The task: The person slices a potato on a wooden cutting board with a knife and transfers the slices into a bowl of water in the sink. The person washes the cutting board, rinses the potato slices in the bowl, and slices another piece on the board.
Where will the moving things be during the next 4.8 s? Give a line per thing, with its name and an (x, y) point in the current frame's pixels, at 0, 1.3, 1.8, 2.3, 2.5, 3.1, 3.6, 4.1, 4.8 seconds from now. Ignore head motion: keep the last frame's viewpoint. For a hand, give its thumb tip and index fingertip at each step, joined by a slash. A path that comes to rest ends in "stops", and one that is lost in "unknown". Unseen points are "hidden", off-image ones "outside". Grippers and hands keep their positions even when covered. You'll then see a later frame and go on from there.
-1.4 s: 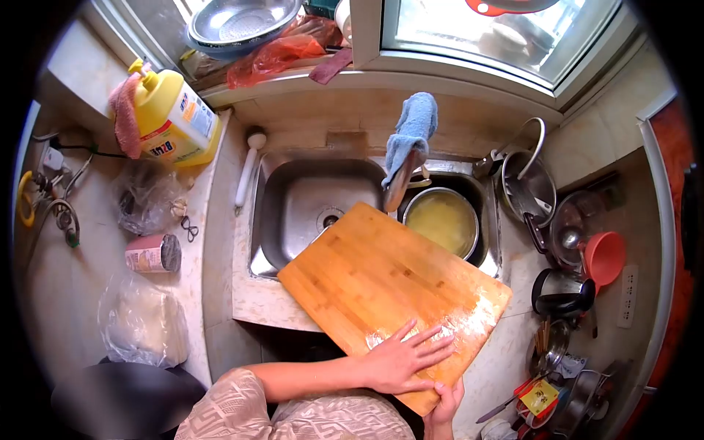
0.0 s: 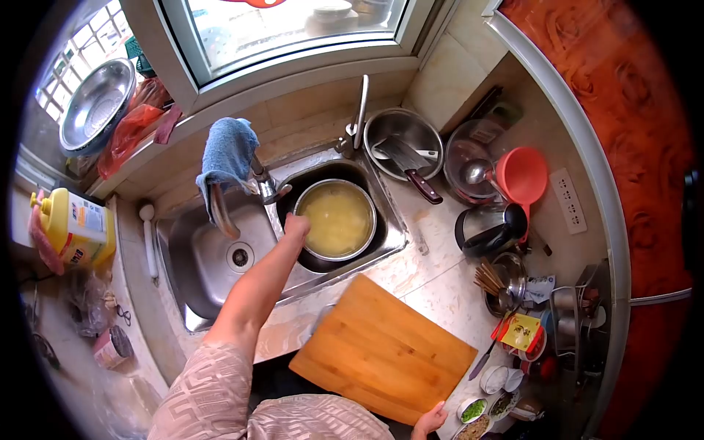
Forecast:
steel bowl of potato slices: (334, 220) (336, 221) (286, 251) (260, 264) (260, 265) (265, 268) (263, 272) (250, 273) (254, 271)
left hand: (303, 219)/(293, 214) (300, 223)/(296, 223) (256, 263)/(253, 255) (303, 274)/(290, 236) (307, 288)/(304, 251) (288, 289)/(279, 256) (286, 261)/(283, 244) (265, 265)/(256, 235) (278, 266)/(269, 235)
right hand: (441, 403)/(438, 409) (407, 306)/(408, 300) (327, 283)/(324, 273) (313, 286)/(311, 270) (314, 283)/(312, 267) (321, 285)/(318, 269) (322, 288)/(318, 270) (321, 285)/(318, 268) (321, 280)/(318, 262)

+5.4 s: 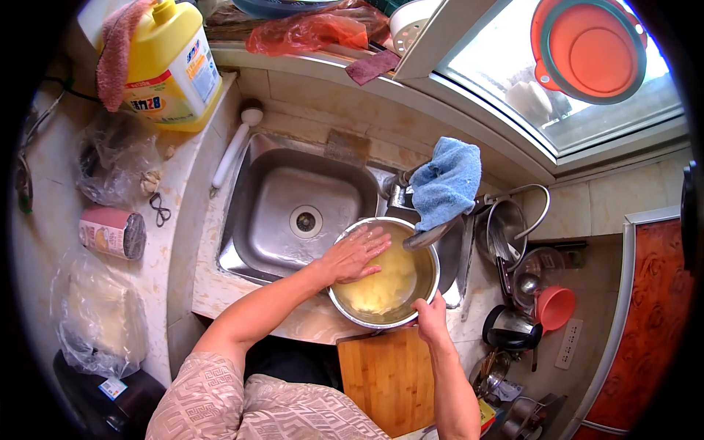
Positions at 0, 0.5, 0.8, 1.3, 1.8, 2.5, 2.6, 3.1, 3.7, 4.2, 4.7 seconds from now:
right hand: (414, 302)/(415, 286) (413, 301)/(414, 282) (415, 298)/(416, 281) (418, 294)/(417, 279) (418, 292)/(416, 278) (419, 292)/(416, 276) (419, 292)/(416, 276) (418, 292)/(415, 276) (422, 282)/(429, 270) (420, 286)/(427, 285) (414, 278)/(422, 280)

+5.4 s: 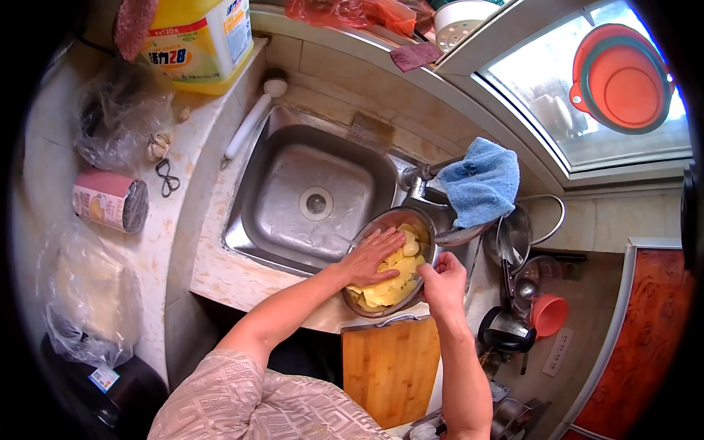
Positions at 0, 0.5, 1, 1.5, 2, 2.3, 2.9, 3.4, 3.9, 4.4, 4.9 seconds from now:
steel bowl of potato slices: (389, 262) (393, 271) (385, 274) (403, 275) (426, 244) stops
cleaver with dark red handle: (505, 258) (505, 258) (505, 258) (505, 258) (505, 258) (505, 258) (505, 258) (505, 258) (505, 258) (512, 257) (436, 366)
small potato piece: hidden hidden hidden hidden (342, 249) hidden hidden hidden (308, 240) (308, 247) (365, 301)
left hand: (397, 274)/(404, 237) (392, 263)/(404, 249) (407, 288)/(414, 274) (412, 285)/(419, 268) (353, 253)/(357, 253) (417, 245)/(416, 242) (424, 239)/(420, 238) (345, 237)/(343, 244) (320, 222)/(322, 228) (328, 237)/(327, 240) (365, 307)/(374, 294)
right hand: (421, 264)/(426, 266) (426, 300)/(433, 295) (416, 312)/(421, 303) (423, 316)/(431, 309) (438, 270)/(439, 271) (435, 281)/(433, 279) (435, 292)/(434, 292) (482, 210)/(474, 222) (487, 240)/(478, 250) (513, 277)/(517, 277) (425, 396)/(427, 392)

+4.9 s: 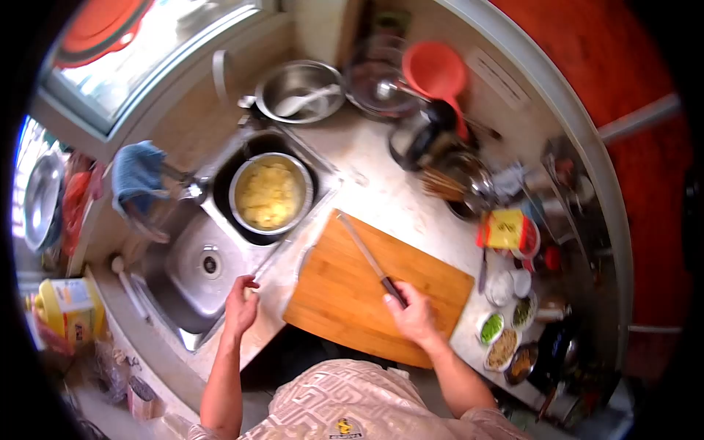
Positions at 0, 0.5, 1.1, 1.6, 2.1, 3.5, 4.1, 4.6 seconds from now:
cleaver with dark red handle: (371, 258) (401, 301) (390, 291) (377, 303) (381, 306) stops
small potato piece: (250, 291) (306, 295) (375, 296) (374, 295) (373, 295) (369, 296) stops
left hand: (254, 295)/(253, 279) (376, 309)/(380, 291) (366, 307)/(378, 297) (365, 316)/(370, 305) (365, 314)/(371, 301) stops
right hand: (386, 298)/(392, 288) (414, 333)/(421, 311) (402, 321)/(405, 307) (399, 332)/(400, 315) (404, 331)/(404, 318) (403, 330)/(402, 321) (404, 335)/(403, 327) (402, 329)/(402, 325)

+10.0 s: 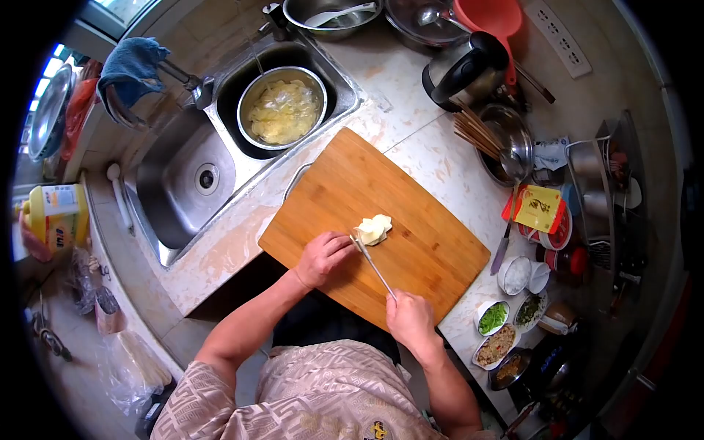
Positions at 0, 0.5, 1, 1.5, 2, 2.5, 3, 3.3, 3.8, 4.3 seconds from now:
cleaver with dark red handle: (377, 269) (376, 269) (375, 268) (376, 257) (368, 260) (390, 267) (400, 281) (433, 278) (381, 250) (287, 154)
small potato piece: (355, 242) (357, 239) (357, 239) (358, 241) (359, 239) (375, 235) (390, 226) (401, 231) (372, 240) hidden
left hand: (345, 257)/(353, 244) (345, 257)/(352, 242) (345, 257)/(352, 243) (343, 256)/(350, 244) (342, 257)/(350, 243) (359, 247)/(354, 206) (388, 233)/(393, 193) (386, 238)/(400, 225) (381, 236)/(373, 204) (288, 115)/(286, 98)
right hand: (389, 296)/(393, 300) (389, 297)/(394, 301) (388, 294)/(393, 300) (389, 289)/(393, 297) (382, 290)/(388, 297) (400, 302)/(417, 277) (416, 316)/(427, 291) (442, 308)/(440, 305) (378, 269)/(378, 283) (286, 164)/(289, 183)

